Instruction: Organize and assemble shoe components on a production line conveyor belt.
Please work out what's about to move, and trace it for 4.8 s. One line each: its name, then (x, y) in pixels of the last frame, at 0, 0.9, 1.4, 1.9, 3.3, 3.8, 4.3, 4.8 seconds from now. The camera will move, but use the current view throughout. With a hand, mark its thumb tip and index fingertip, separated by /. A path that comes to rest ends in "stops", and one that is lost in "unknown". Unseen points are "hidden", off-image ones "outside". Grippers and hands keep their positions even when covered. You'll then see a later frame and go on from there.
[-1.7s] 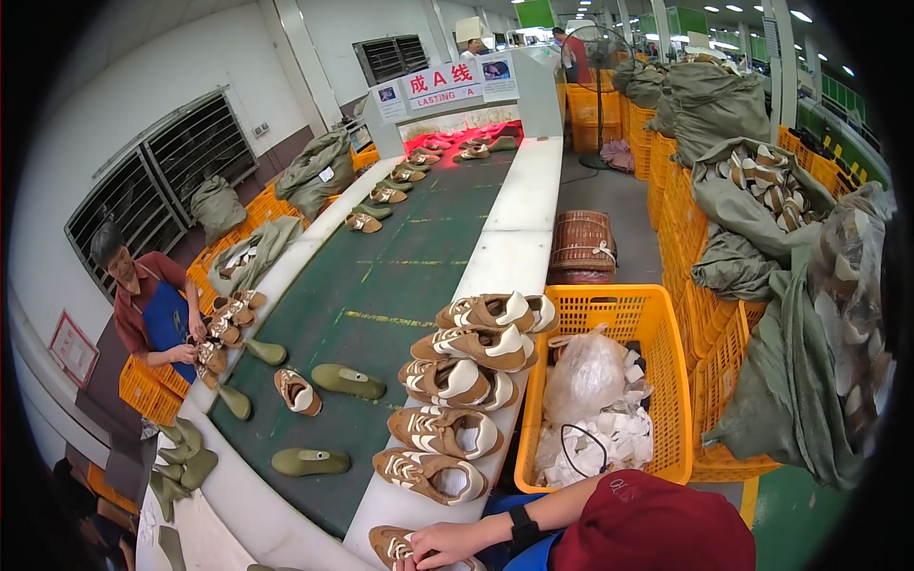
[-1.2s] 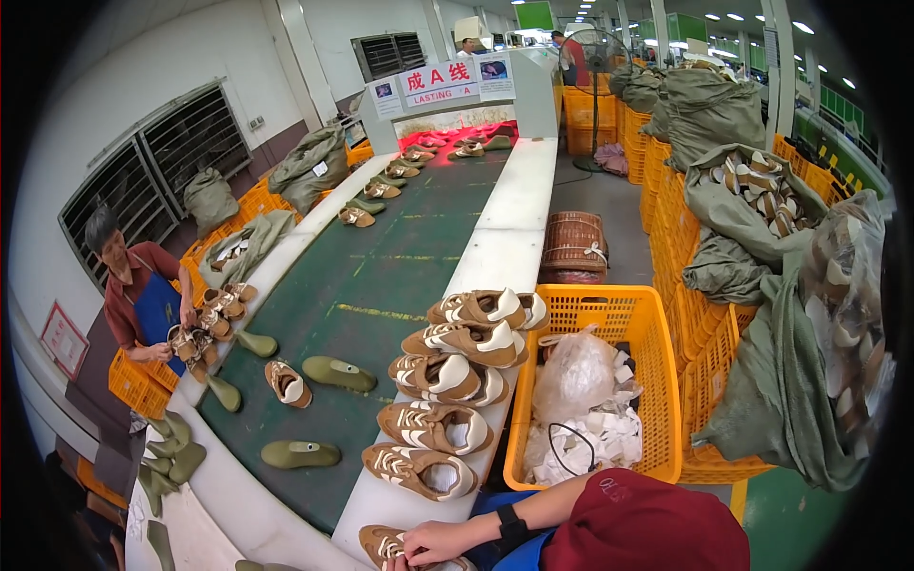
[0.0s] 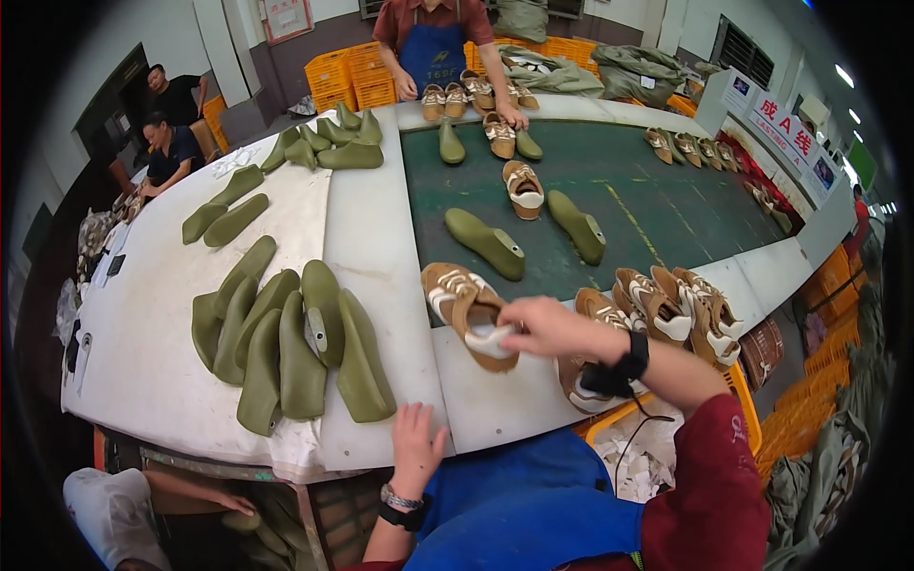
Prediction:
brown and white sneaker upper: (468, 314) (424, 201) (425, 201) (436, 203) (460, 203) stops
brown and white sneaker upper: (583, 377) (583, 377) hidden hidden (541, 343) (535, 345) (535, 341) (543, 343)
green plastic shoe last: (363, 360) (363, 360) (363, 360) (363, 360) (413, 356) (460, 373) stops
left hand: (441, 431)/(427, 408) (453, 443)/(440, 425) (452, 444)/(439, 425) (448, 441)/(436, 424) (403, 418)/(397, 373) (525, 421)/(526, 368) outside outside
right hand: (506, 346)/(503, 328) (489, 266)/(492, 247) (435, 234)/(445, 216) (449, 227)/(442, 208) (542, 404)/(540, 382) (534, 406)/(544, 384) (541, 400)/(551, 379) (548, 399)/(558, 380)

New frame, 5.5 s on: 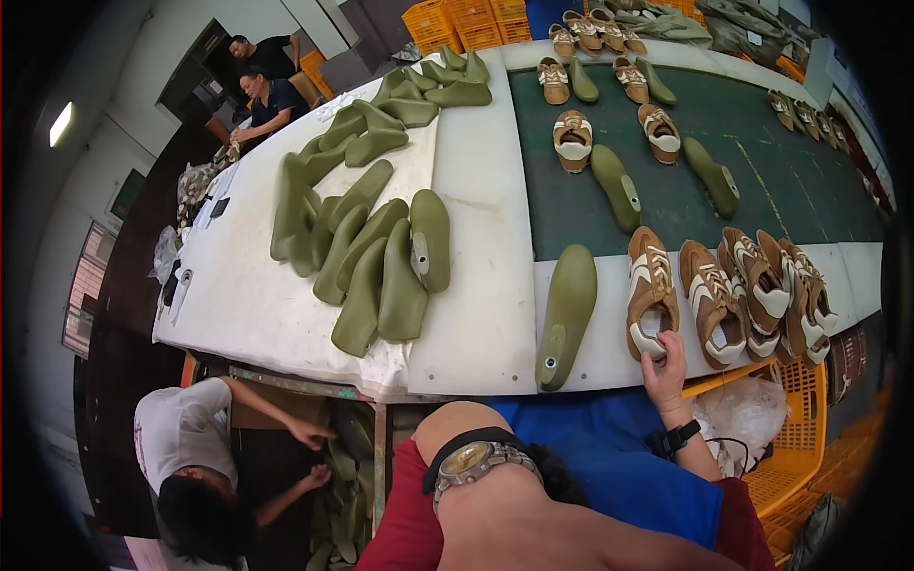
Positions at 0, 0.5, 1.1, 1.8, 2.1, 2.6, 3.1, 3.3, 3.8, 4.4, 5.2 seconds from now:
brown and white sneaker upper: (651, 295) (650, 298) (645, 291) (601, 304) (608, 306) (609, 304) (607, 304) (608, 304) (608, 303) (609, 309) (601, 283)
green plastic shoe last: (566, 315) (567, 316) (573, 307) (562, 297) stops
left hand: outside (570, 350)/(551, 303) (591, 339)/(594, 330) (608, 356)/(605, 323) (605, 359)/(606, 325) (603, 355)/(603, 326) (600, 352)/(603, 326) (602, 353)/(602, 326) (600, 352)/(602, 327) (601, 358)/(602, 333) (564, 323)/(553, 291)
right hand: (646, 355)/(660, 335) (642, 363)/(658, 344) (633, 355)/(647, 341) (614, 346)/(625, 342) (622, 342)/(629, 342) (624, 341)/(630, 340) (625, 341)/(629, 342) (626, 342)/(629, 344) (626, 341)/(628, 343) (625, 349)/(628, 348) (685, 303)/(647, 292)

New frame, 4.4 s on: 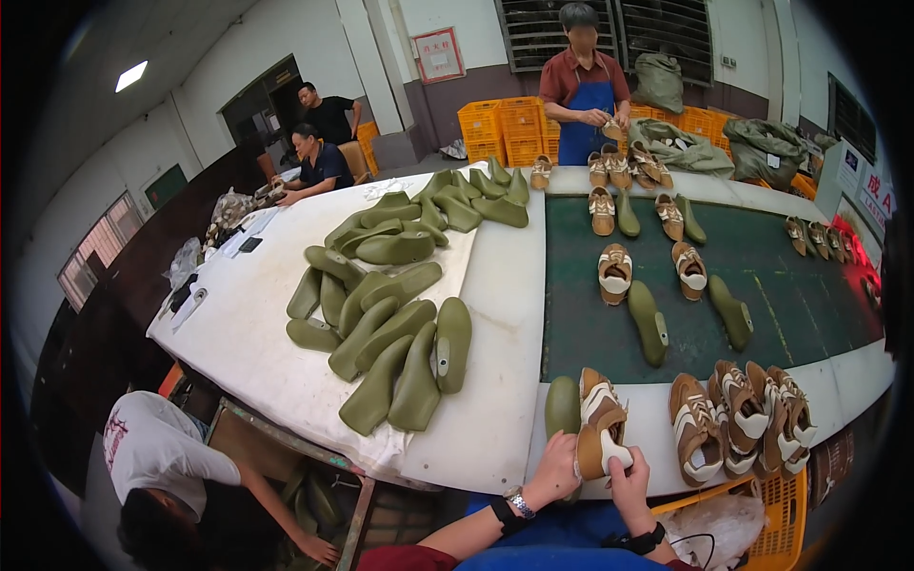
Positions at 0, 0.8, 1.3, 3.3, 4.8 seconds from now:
brown and white sneaker upper: (601, 424) (588, 400) (550, 401) (590, 439) (565, 308)
green plastic shoe last: (563, 414) (563, 414) (563, 414) (562, 330) (595, 333)
left hand: (587, 467)/(591, 445) (561, 430)/(555, 403) (532, 436)/(560, 419) (543, 363)/(553, 330) (517, 473)/(513, 455)
right hand: (610, 459)/(613, 459) (669, 422)/(637, 412) (568, 481)/(582, 460) (595, 493)/(604, 484) (561, 312)/(566, 313)

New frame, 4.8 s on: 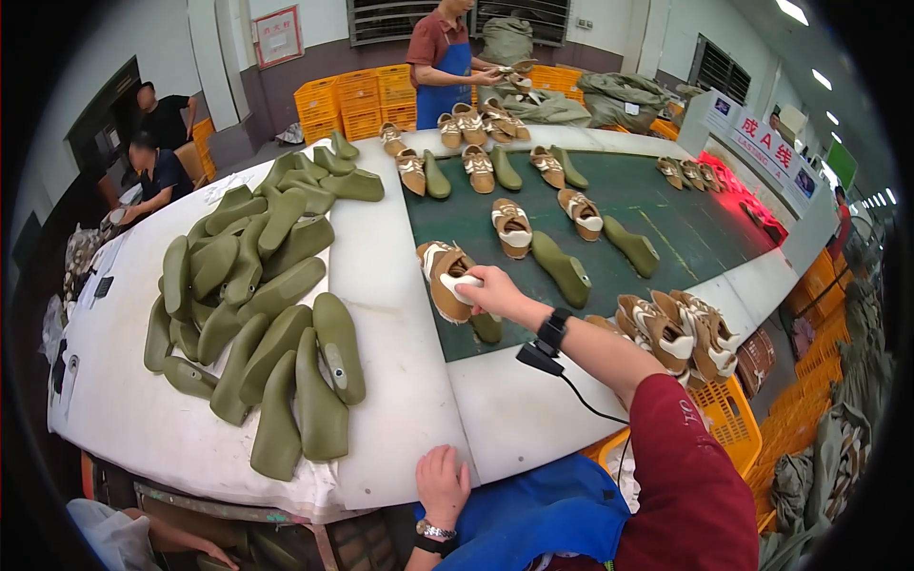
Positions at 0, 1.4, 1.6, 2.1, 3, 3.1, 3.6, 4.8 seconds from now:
brown and white sneaker upper: (450, 280) (465, 224) stops
green plastic shoe last: (338, 347) (355, 355) (418, 378) (449, 364) (465, 368) (477, 380) (502, 383) (502, 383)
green plastic shoe last: (318, 398) (317, 385) (377, 405) (428, 411) (464, 392) stops
green plastic shoe last: (277, 418) (277, 418) (277, 418) (289, 399) hidden hidden hidden (411, 417)
left hand: (464, 467)/(452, 451) (358, 428)/(314, 394) (387, 424)/(363, 415) (304, 469)/(282, 418) (427, 406)/(411, 396) (433, 425)/(422, 410) (424, 419)/(407, 409) (455, 435)/(447, 414)
right hand: (455, 288)/(457, 287) (376, 384)/(356, 364) (437, 424)/(415, 396) (450, 440)/(427, 409) (441, 428)/(435, 413) (451, 446)/(447, 431) (450, 419)/(440, 402) (469, 431)/(463, 415)

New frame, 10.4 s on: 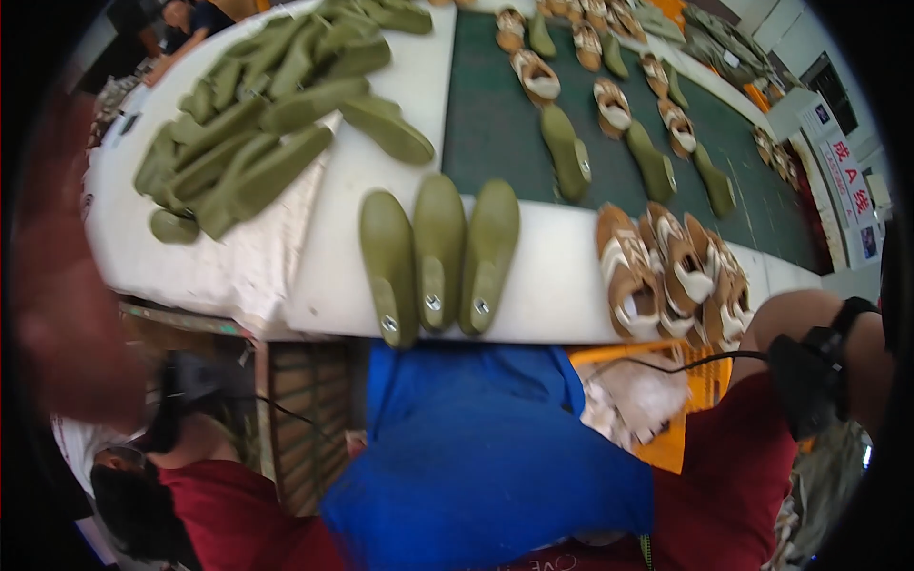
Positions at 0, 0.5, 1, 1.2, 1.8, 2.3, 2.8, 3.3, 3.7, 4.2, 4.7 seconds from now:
brown and white sneaker upper: (628, 271) (628, 271) (628, 271) (628, 271) (628, 271) (628, 271) (628, 271) (584, 253) (535, 219) (448, 216) (442, 246)
green plastic shoe last: (488, 254) (488, 254) (488, 254) (488, 254) (481, 186) (464, 132) (492, 130) stops

